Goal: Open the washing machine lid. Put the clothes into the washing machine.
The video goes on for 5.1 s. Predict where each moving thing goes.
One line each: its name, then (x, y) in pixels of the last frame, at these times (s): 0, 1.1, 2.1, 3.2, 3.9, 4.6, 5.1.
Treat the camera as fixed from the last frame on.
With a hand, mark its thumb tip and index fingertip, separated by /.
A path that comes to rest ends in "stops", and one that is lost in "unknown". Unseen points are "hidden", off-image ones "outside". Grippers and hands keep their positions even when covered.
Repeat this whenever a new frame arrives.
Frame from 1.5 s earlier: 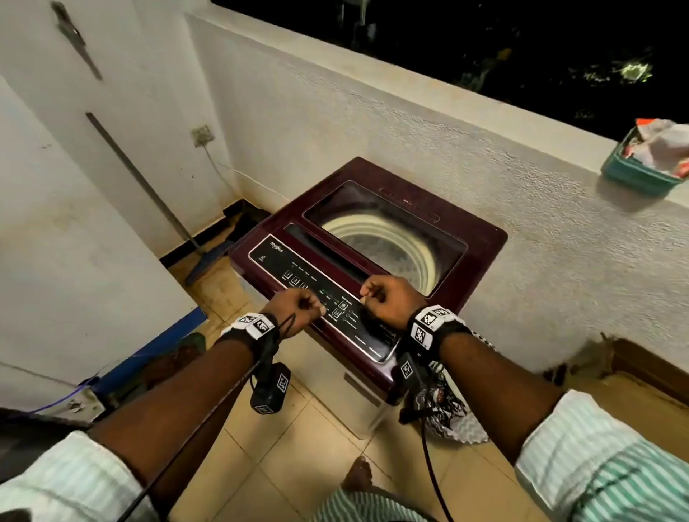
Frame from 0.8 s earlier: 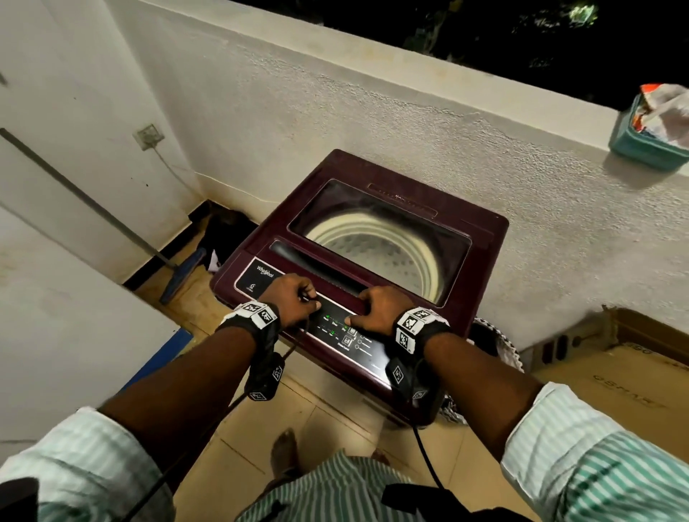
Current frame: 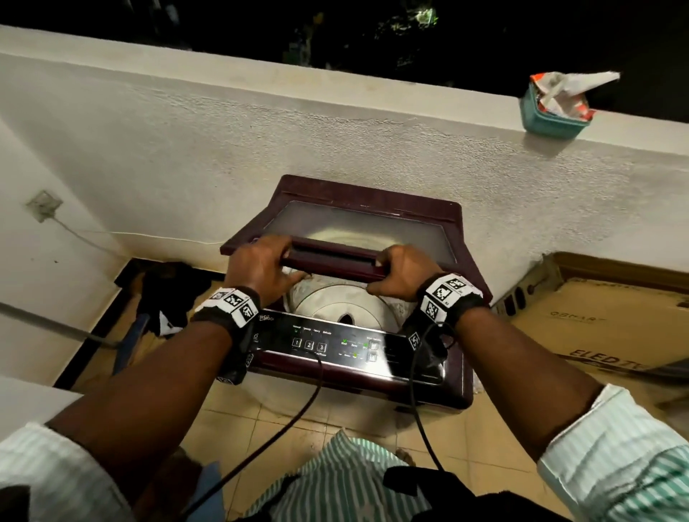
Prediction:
maroon washing machine lid with glass window: (357, 235) (383, 161) (382, 144) (405, 155) stops
left hand: (307, 275)/(290, 257) (336, 151)/(312, 92) (364, 206)/(349, 171) (378, 311)/(355, 296) (480, 421)/(453, 396) (568, 381)/(545, 376) (513, 364)/(500, 361)
right hand: (367, 288)/(377, 272) (481, 149)/(533, 117) (484, 110)/(494, 104) (461, 261)/(460, 260) (523, 368)/(525, 365) (582, 359)/(581, 354) (527, 354)/(523, 350)

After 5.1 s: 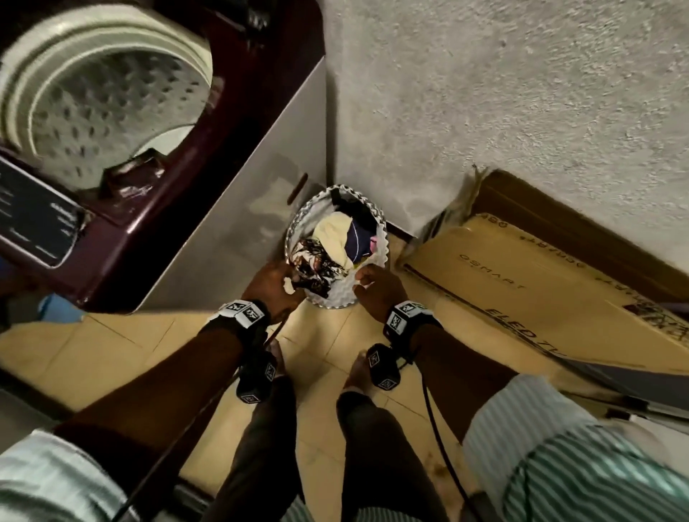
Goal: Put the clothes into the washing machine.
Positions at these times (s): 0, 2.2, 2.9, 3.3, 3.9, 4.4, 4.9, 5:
cream cloth: (334, 237) (333, 201) (257, 106) (90, 26) (159, 156) stops
left hand: (305, 290)/(295, 281) (287, 178)/(308, 171) (139, 88)/(170, 76) outside (130, 86)/(129, 85) (285, 250)/(282, 253) (301, 277)/(295, 279) (302, 276)/(299, 277)
right hand: (355, 287)/(357, 281) (352, 220)/(363, 228) (187, 83)/(188, 54) outside (198, 103)/(192, 94) (343, 238)/(340, 236) (335, 277)/(337, 271) (332, 277)/(335, 268)

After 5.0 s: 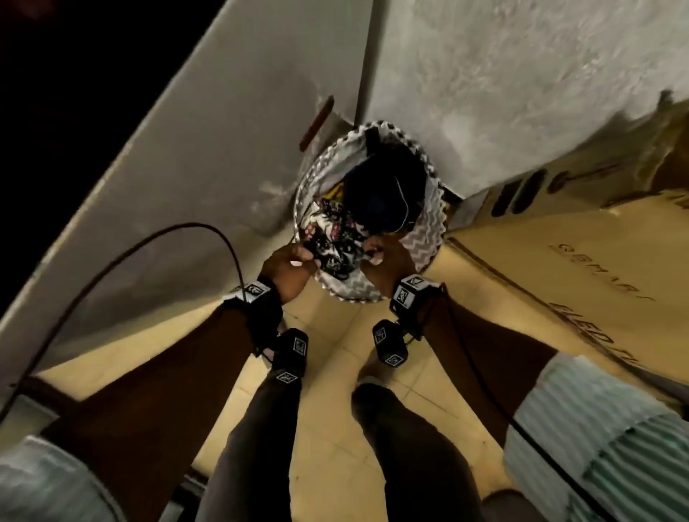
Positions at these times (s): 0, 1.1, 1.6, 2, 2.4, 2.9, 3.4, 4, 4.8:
black, white and red patterned cloth: (333, 237) (340, 213) (367, 149) (394, 77) outside outside outside (95, 14) (95, 14)
left hand: (319, 262)/(314, 262) (330, 235)/(317, 236) (258, 77)/(407, 171) unknown
right hand: (362, 263)/(366, 248) (357, 241)/(360, 227) (374, 259)/(380, 200) outside/(593, 181) unknown

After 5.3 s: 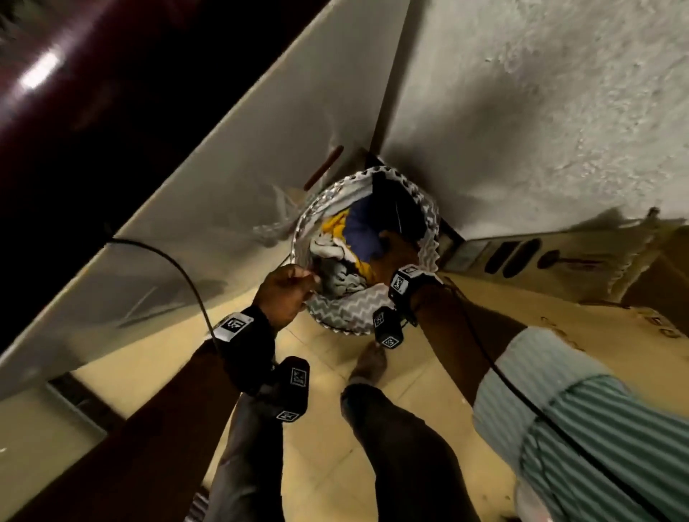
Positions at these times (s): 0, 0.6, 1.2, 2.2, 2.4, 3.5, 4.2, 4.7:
navy garment with white piping: (378, 233) (376, 227) (385, 228) (426, 186) (440, 166) outside (65, 48) (65, 48)
left hand: (316, 280)/(316, 284) (317, 289)/(317, 289) (333, 296)/(333, 301) (286, 136)/(462, 192) unknown

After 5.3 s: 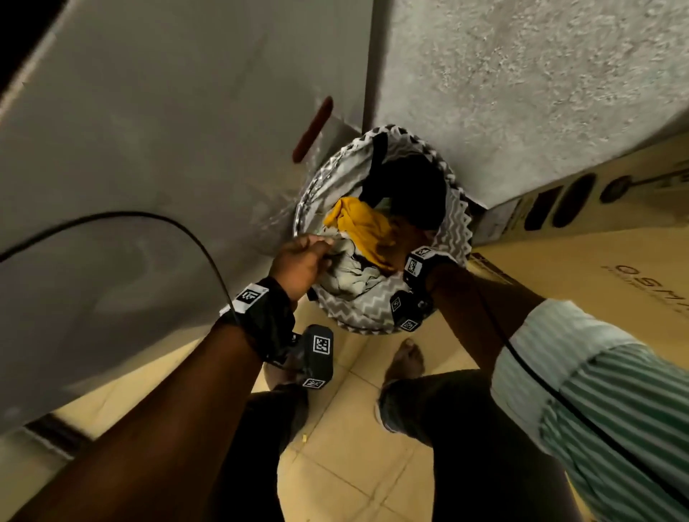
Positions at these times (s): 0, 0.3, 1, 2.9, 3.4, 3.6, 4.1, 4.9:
mustard yellow garment: (364, 229) (358, 230) (383, 186) hidden outside outside stops
left hand: (328, 245)/(332, 247) (336, 242)/(339, 244) (365, 260)/(331, 228) unknown
right hand: (377, 249)/(393, 221) (377, 244)/(382, 225) (473, 174)/(448, 143) unknown

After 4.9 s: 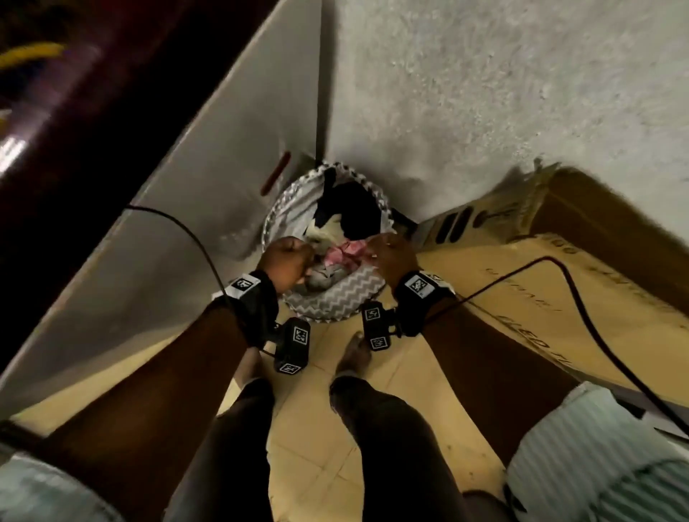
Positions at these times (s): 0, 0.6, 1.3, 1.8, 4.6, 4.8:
black garment: (352, 208) (354, 203) (344, 209) (334, 238) hidden hidden
left hand: (317, 248)/(310, 257) (309, 252)/(308, 259) (313, 243)/(307, 250) (295, 266)/(281, 275) unknown
right hand: (370, 249)/(369, 250) (338, 224)/(347, 216) (354, 226)/(358, 220) (373, 212)/(368, 206) unknown

